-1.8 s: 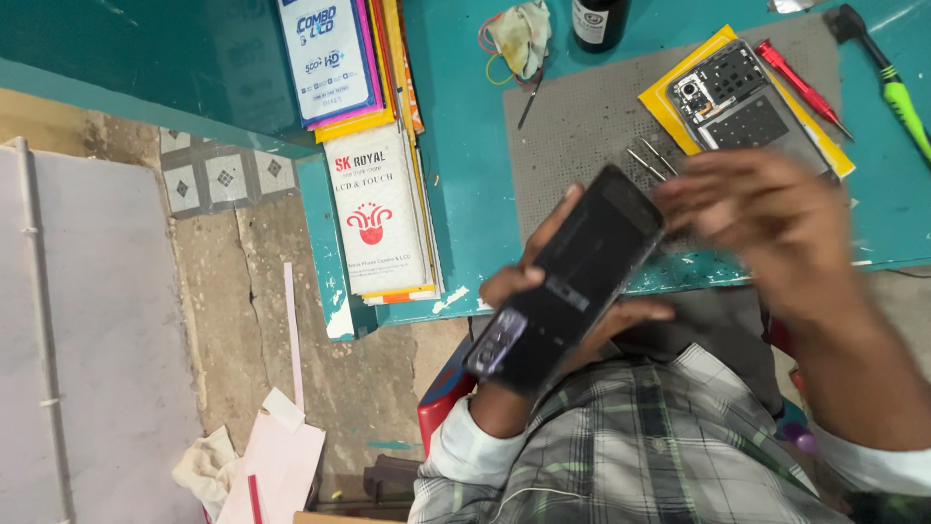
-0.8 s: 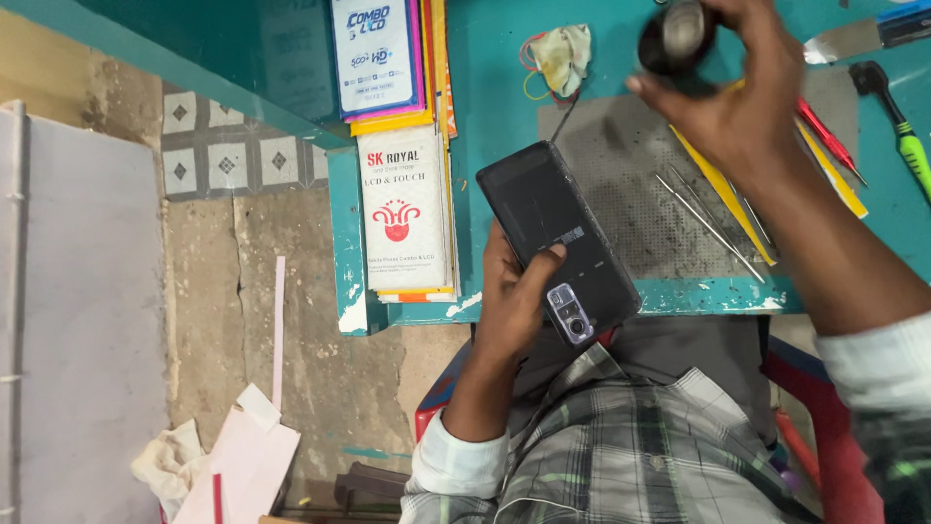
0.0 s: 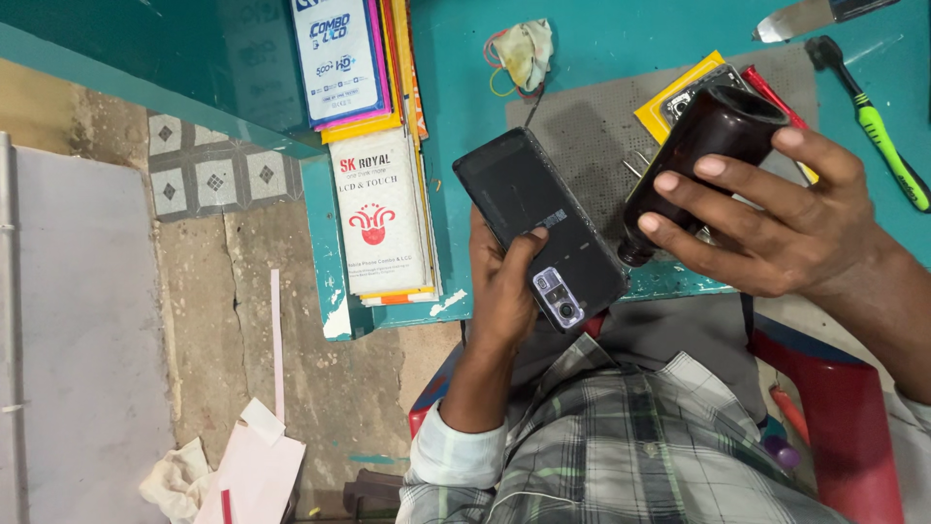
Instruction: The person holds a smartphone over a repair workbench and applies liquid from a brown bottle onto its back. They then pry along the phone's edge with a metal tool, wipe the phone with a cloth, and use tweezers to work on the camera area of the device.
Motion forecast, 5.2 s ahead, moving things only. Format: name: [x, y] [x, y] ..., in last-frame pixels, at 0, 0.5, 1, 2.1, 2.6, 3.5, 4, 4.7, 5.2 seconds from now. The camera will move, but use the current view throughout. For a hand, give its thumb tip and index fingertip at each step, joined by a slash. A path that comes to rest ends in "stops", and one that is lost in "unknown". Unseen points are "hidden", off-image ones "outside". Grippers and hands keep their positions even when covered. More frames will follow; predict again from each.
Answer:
black smartphone back panel: [540, 230] [559, 242] [584, 261] [575, 280] [562, 219] [560, 209] stops
brown bottle: [701, 166] [700, 150] [704, 123] [651, 18] [605, 42] stops
long metal tweezers: [639, 169] [639, 169] [639, 169] [639, 169] [639, 169] [677, 279] [684, 307] [670, 277] [659, 269]
left hand: [539, 233]/[514, 183] [560, 246]/[541, 192] [580, 264]/[564, 201] [571, 288]/[561, 229] [565, 225]/[524, 183] [577, 224]/[556, 188] [577, 224]/[546, 171] [579, 222]/[513, 157] [576, 226]/[522, 157]
right hand: [678, 203]/[642, 215] [674, 187]/[639, 199] [672, 159]/[636, 170] [646, 65]/[661, 4] unknown

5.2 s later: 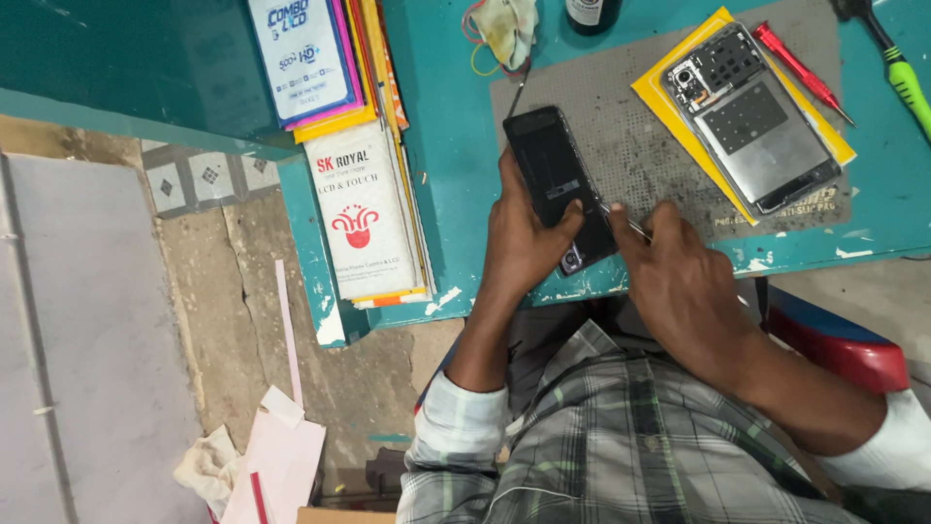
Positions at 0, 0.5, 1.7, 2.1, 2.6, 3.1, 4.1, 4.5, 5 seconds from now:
long metal tweezers: [666, 250] [663, 241] [660, 238] [661, 242] [684, 283] [683, 284] [678, 289] [678, 287] [683, 302]
right hand: [652, 263]/[622, 212] [649, 246]/[618, 198] [641, 244]/[613, 200] [643, 259]/[613, 206] [654, 301]/[627, 242] [654, 298]/[626, 234] [645, 296]/[623, 240] [651, 300]/[628, 239] [663, 312]/[637, 251]

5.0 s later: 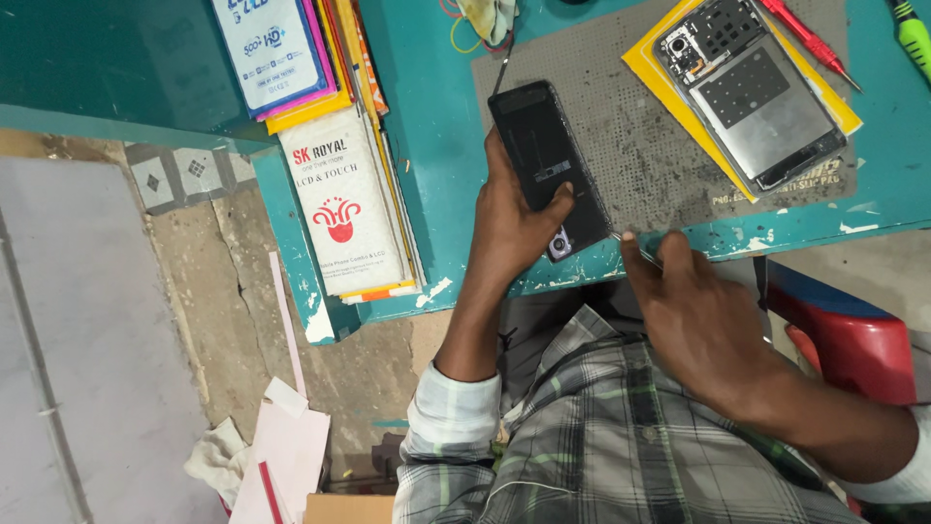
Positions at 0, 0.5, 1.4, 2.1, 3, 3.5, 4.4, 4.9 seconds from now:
long metal tweezers: [681, 282] [681, 269] [700, 209] [696, 206] [693, 204] [694, 198] [694, 231] [684, 259]
right hand: [660, 292]/[633, 231] [659, 288]/[629, 223] [670, 240]/[623, 219] [656, 244]/[622, 229] [650, 231]/[616, 209] [648, 232]/[616, 214] [648, 250]/[614, 217] [638, 262]/[614, 218]

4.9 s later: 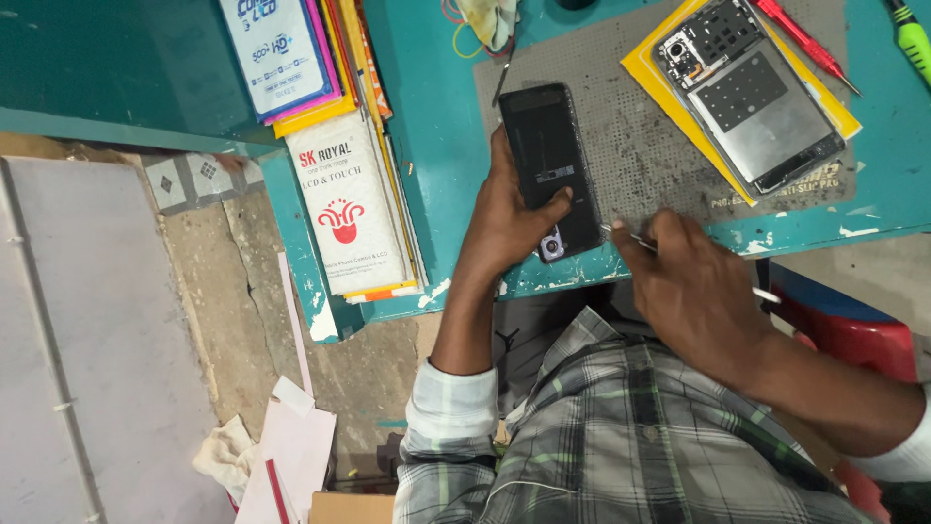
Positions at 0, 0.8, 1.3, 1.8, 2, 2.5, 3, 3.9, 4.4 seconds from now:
long metal tweezers: [687, 262] [678, 271] [679, 246] [673, 220] [681, 235] [678, 236] [676, 208] [683, 208] [675, 195]
right hand: [641, 265]/[616, 221] [635, 267]/[612, 221] [634, 251]/[612, 212] [629, 231]/[605, 197] [632, 233]/[610, 204] [633, 233]/[609, 196] [627, 212]/[608, 186] [631, 217]/[611, 188] [624, 206]/[607, 173]

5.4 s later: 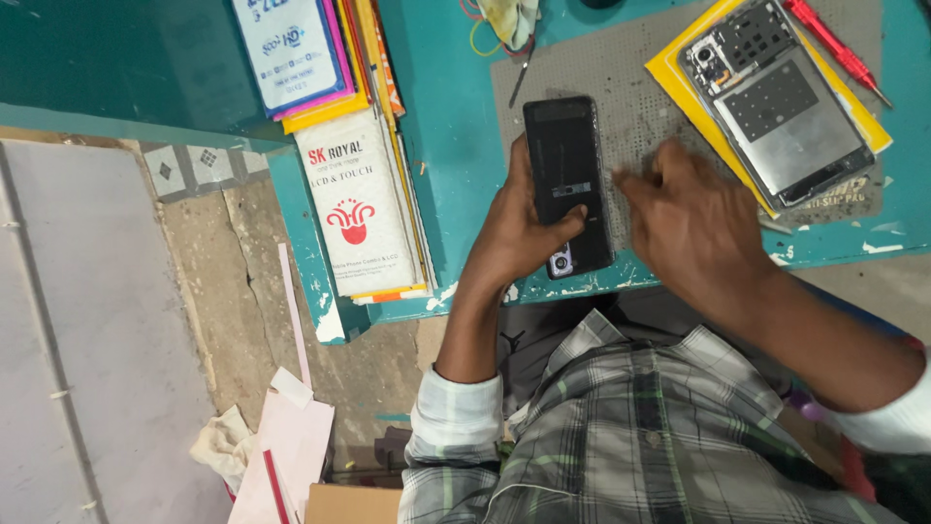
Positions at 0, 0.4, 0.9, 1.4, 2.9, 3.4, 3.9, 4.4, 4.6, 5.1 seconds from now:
black smartphone back panel: [567, 186] [569, 187] [568, 186] [566, 185] [566, 184] [561, 182] [523, 212] [553, 222] [570, 219] [553, 210]
long metal tweezers: [695, 201] [696, 196] [693, 197] [687, 178] [677, 135] [664, 138] [671, 129] stops
green and black toothbrush: outside outside outside outside outside outside outside [801, 114] [677, 206] [689, 235]
left hand: [582, 214]/[545, 126] [585, 212]/[546, 123] [581, 213]/[545, 125] [582, 212]/[546, 123] [580, 211]/[544, 125] [579, 206]/[542, 123] [545, 230]/[530, 197] [585, 240]/[582, 192] [598, 244]/[595, 201] [581, 228]/[577, 179]
right hand: [639, 200]/[619, 170] [636, 193]/[620, 169] [635, 187]/[620, 161] [632, 185]/[616, 156] [625, 134]/[608, 106] [610, 120]/[606, 90] [855, 26]/outside [784, 124]/[796, 109] [638, 177]/[643, 164] [649, 222]/[655, 199]

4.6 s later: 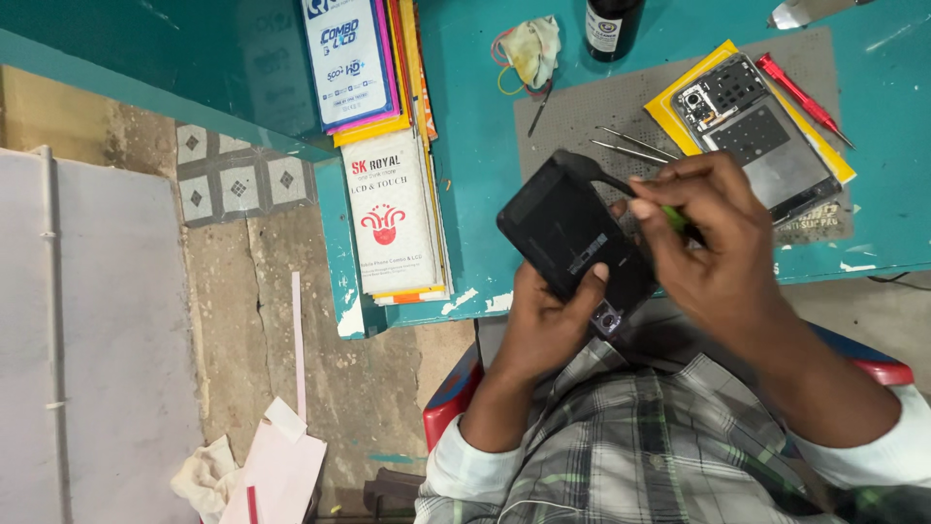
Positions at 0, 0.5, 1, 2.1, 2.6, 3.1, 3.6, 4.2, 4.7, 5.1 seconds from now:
black smartphone back panel: [576, 245] [561, 233] [520, 223] [536, 227] [518, 221] [530, 213] [514, 240] [524, 235] [535, 243] [507, 255]
green and black toothbrush: [671, 217] [683, 252] [724, 254] [783, 270] outside hidden hidden hidden hidden hidden
left hand: [602, 268]/[599, 229] [586, 249]/[583, 206] [553, 235]/[522, 180] [563, 234]/[517, 176] [541, 228]/[488, 175] [566, 226]/[522, 174] [571, 248]/[505, 175] [591, 244]/[523, 171] [596, 256]/[528, 174] [564, 254]/[507, 183]
right hand: [638, 202]/[642, 192] [649, 248]/[654, 227] [693, 258]/[700, 240] [734, 256]/[763, 257] [893, 95]/[907, 89] [641, 232]/[634, 206] [607, 96]/[621, 76] [576, 199]/[577, 172] [627, 168]/[655, 156] [647, 26]/outside

